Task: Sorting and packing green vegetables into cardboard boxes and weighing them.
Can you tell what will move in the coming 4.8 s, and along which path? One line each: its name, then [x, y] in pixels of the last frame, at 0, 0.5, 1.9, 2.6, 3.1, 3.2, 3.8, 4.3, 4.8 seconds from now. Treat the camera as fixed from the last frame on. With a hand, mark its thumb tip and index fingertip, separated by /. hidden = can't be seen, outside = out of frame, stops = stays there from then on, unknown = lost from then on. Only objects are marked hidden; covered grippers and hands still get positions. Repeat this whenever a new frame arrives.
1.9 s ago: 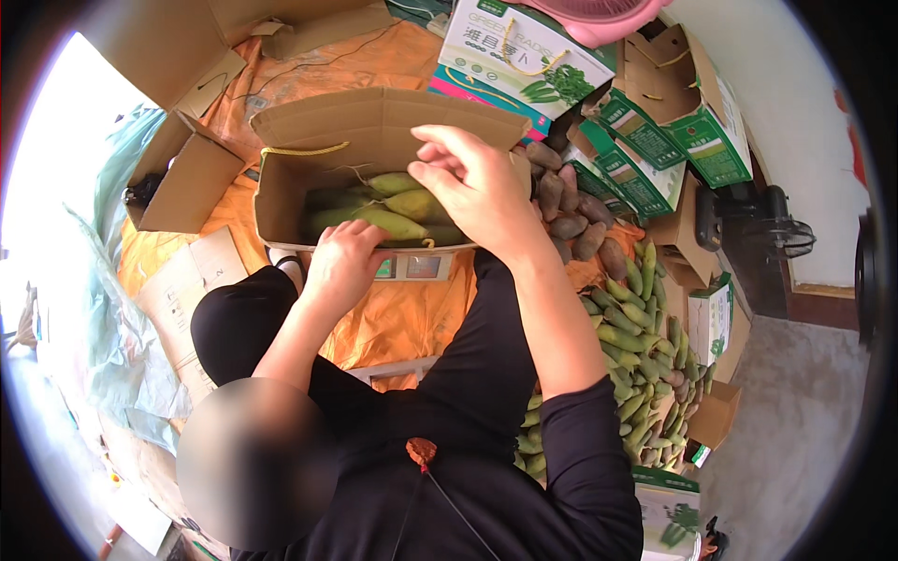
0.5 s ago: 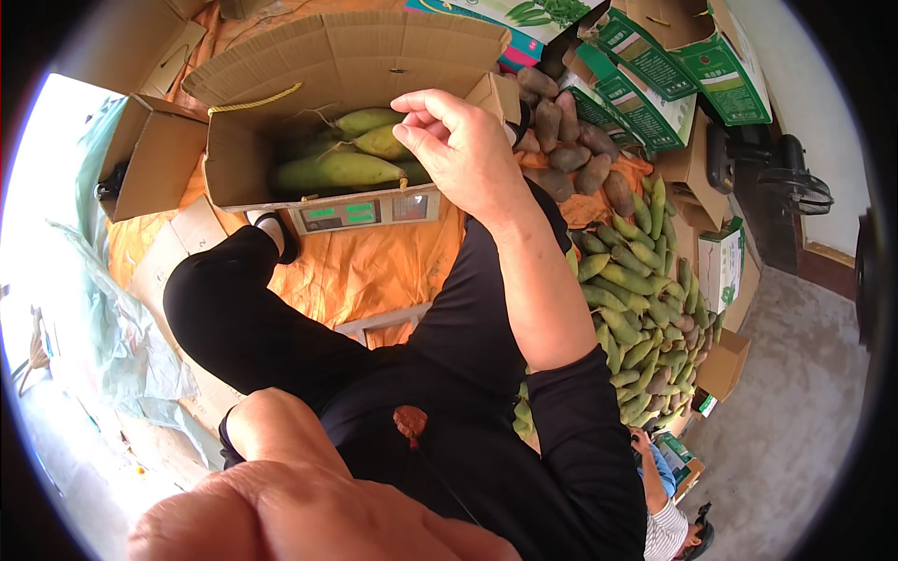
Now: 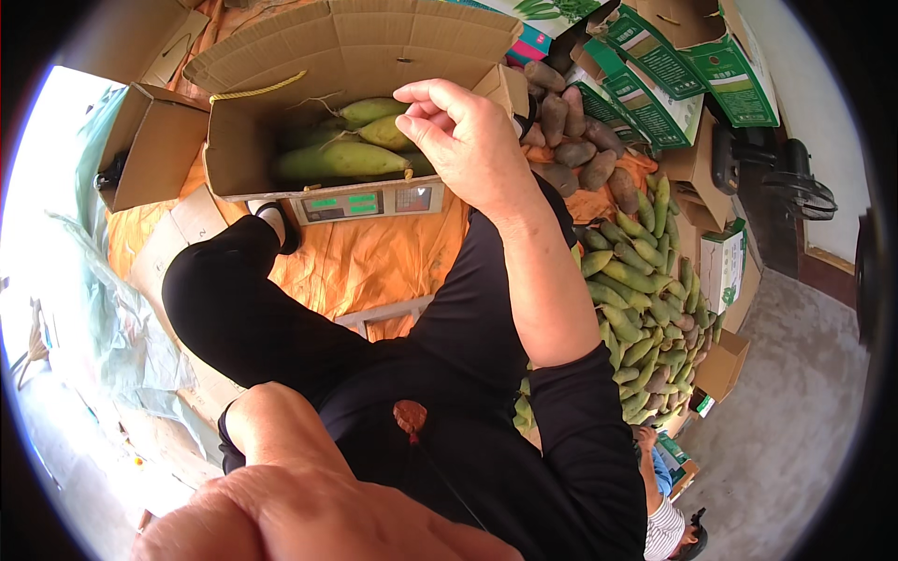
long green radish: hidden hidden hidden hidden hidden [560, 236] [595, 227] [407, 83] [358, 115]
left hand: [212, 458]/[215, 439] [207, 456]/[212, 433] [171, 152]/[187, 125] [186, 157]/[194, 139] [218, 151]/[222, 135] [211, 161]/[213, 144] [242, 178]/[240, 156] [263, 188]/[257, 166] [263, 186]/[257, 165]
right hand: [403, 124]/[407, 102] [408, 123]/[407, 97] [538, 310]/[542, 310] [540, 321]/[560, 320] [556, 313]/[556, 321] [551, 305]/[549, 314] [623, 264]/[615, 273] [495, 88]/[482, 101] [575, 150]/[565, 138]

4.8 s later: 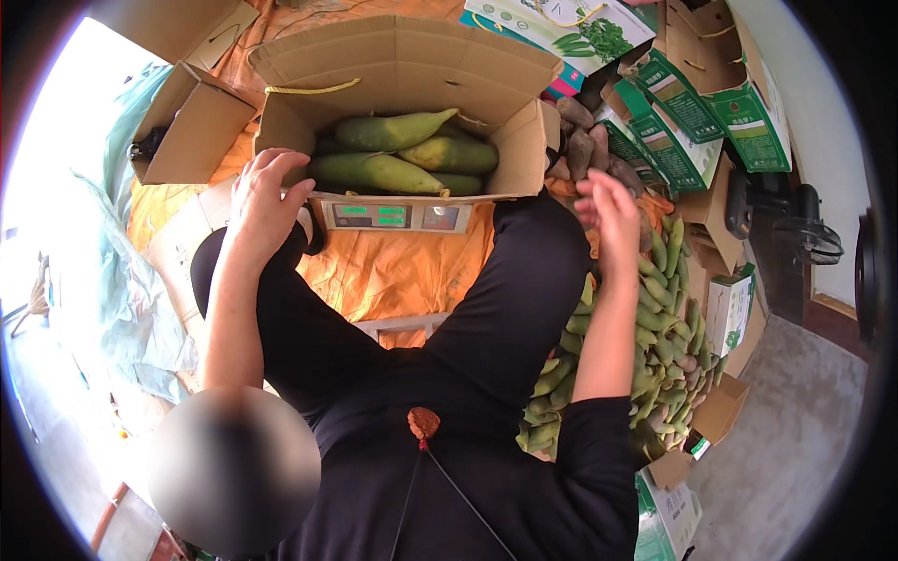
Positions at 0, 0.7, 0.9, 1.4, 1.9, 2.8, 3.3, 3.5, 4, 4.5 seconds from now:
green radish with pale end and long root: hidden hidden hidden [579, 266] [573, 249] [622, 151] [344, 139] stops
left hand: [306, 184]/[302, 163] [283, 187]/[285, 164] [310, 172]/[314, 149] [301, 178]/[304, 153] [298, 179]/[300, 152] [306, 180]/[303, 157] [289, 175]/[282, 145] [287, 171]/[283, 142] [302, 170]/[296, 143] [296, 172]/[293, 145]
right hand: [597, 185]/[589, 173] [493, 315]/[492, 314] [520, 323]/[521, 320] [578, 263]/[572, 262] [588, 259]/[581, 260] [746, 181]/[722, 177] [463, 120]/[454, 116] [559, 145]/[550, 139] [466, 122]/[473, 106] [388, 134]/[410, 150]

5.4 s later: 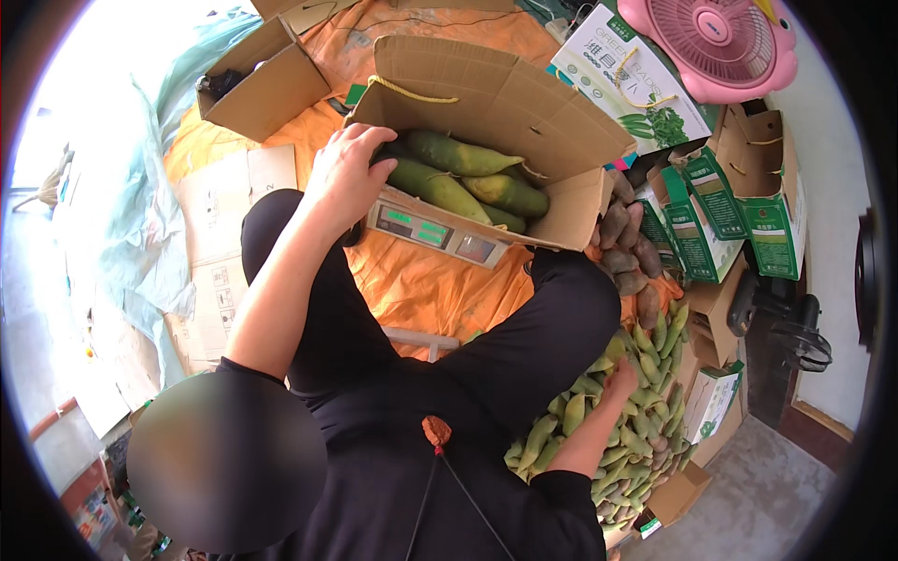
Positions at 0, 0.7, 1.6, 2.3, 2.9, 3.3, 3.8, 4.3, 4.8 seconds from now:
cardboard radish box with yellow rope handles: [484, 154] [479, 150] [314, 100] [220, 371] [241, 392] stops
cardboard radish box with yellow rope handles: hidden hidden hidden hidden outside outside outside [619, 439] [723, 365]
left hand: [385, 163]/[390, 135] [366, 137]/[339, 129] [216, 158]/[216, 171] [207, 419]/[208, 430] [285, 337]/[285, 327] [285, 327]/[276, 312] [296, 334]/[296, 343] [282, 397]/[279, 397] [295, 414]/[291, 412]
right hand: [627, 356]/[620, 364] [590, 215]/[604, 234] [474, 95]/[500, 104] [260, 305]/[264, 299] [254, 217]/[268, 213] [404, 203]/[411, 203] [665, 276]/[699, 262] [649, 452]/[655, 455] [771, 386]/[774, 384]

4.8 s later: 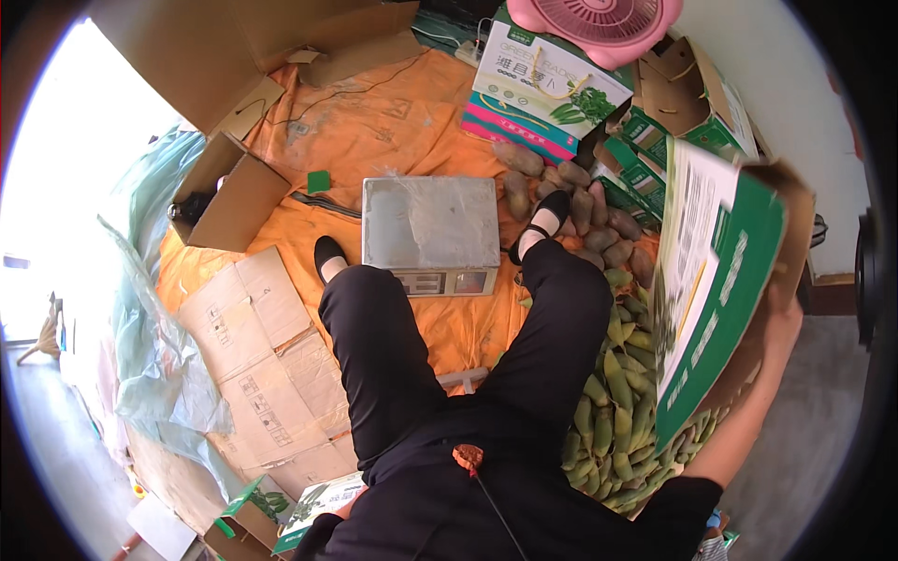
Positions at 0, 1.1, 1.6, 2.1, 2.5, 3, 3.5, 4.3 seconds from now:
cardboard radish box with yellow rope handles: [723, 288] [454, 200] [460, 183] [429, 190] [433, 195] [432, 200] stops
plump green radish: hidden hidden hidden hidden [581, 314] [579, 294] [633, 205] hidden
left hand: [363, 487]/[358, 486] [446, 320]/[456, 271] [413, 239]/[420, 222] [384, 255]/[391, 244] [422, 258]/[426, 245] [424, 258]/[427, 253] stops
right hand: [774, 283]/[776, 279] [469, 227]/[469, 225] [479, 271]/[466, 254] [629, 299]/[629, 295] [601, 292]/[607, 296] [608, 291]/[598, 294] [721, 212]/[699, 216] [422, 227]/[427, 222]

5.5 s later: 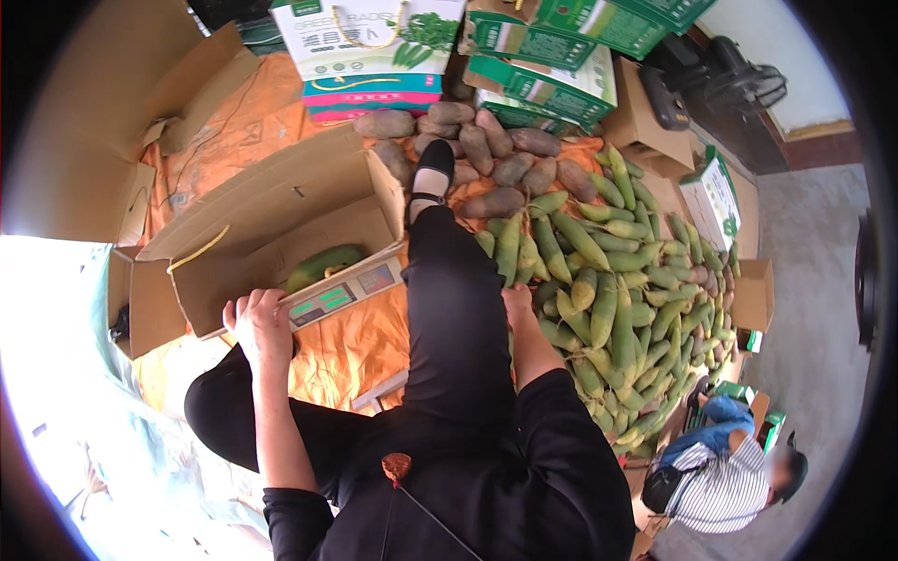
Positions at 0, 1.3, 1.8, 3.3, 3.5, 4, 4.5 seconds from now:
slender green radish: [509, 248] [288, 235] [337, 237] stops
yellow-green radish with thin root: hidden hidden hidden [536, 235] [523, 212] [291, 243] [290, 249]
right hand: [498, 287]/[508, 286] [354, 232]/[333, 200] [437, 162]/[442, 145] [541, 251]/[541, 250] [552, 205]/[550, 203] [279, 212]/[282, 209] [305, 188]/[304, 174]

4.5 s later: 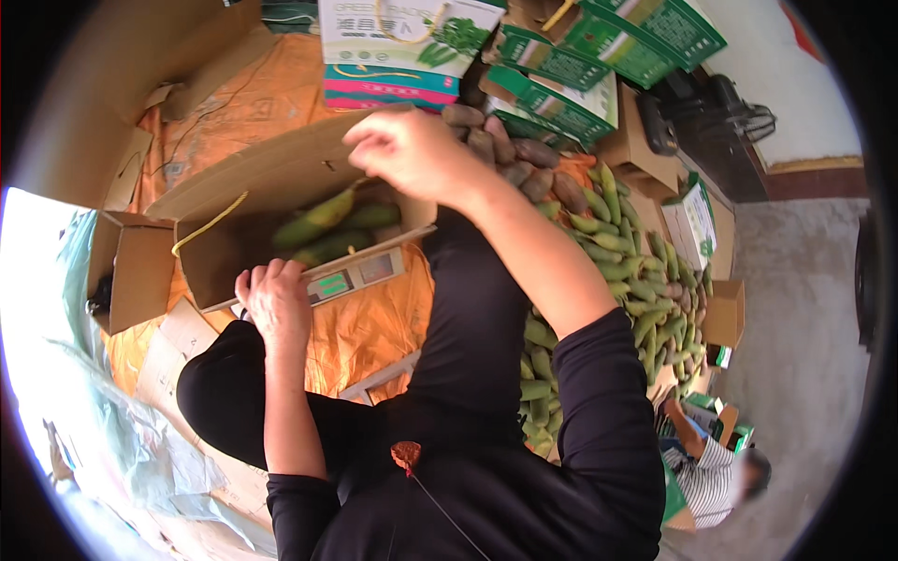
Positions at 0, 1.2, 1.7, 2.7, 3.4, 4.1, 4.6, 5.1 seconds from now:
short yellow-green radish: hidden [573, 293] [589, 234] [287, 251] stops
thick green radish: hidden hidden hidden hidden [569, 296] [579, 266] [371, 178] [277, 226]
right hand: [362, 157]/[358, 144] [572, 302]/[571, 304] [627, 240]/[617, 240] [532, 196]/[525, 192] [561, 317]/[560, 326] [616, 265]/[607, 281] [414, 148]/[415, 175] [489, 149]/[476, 147]

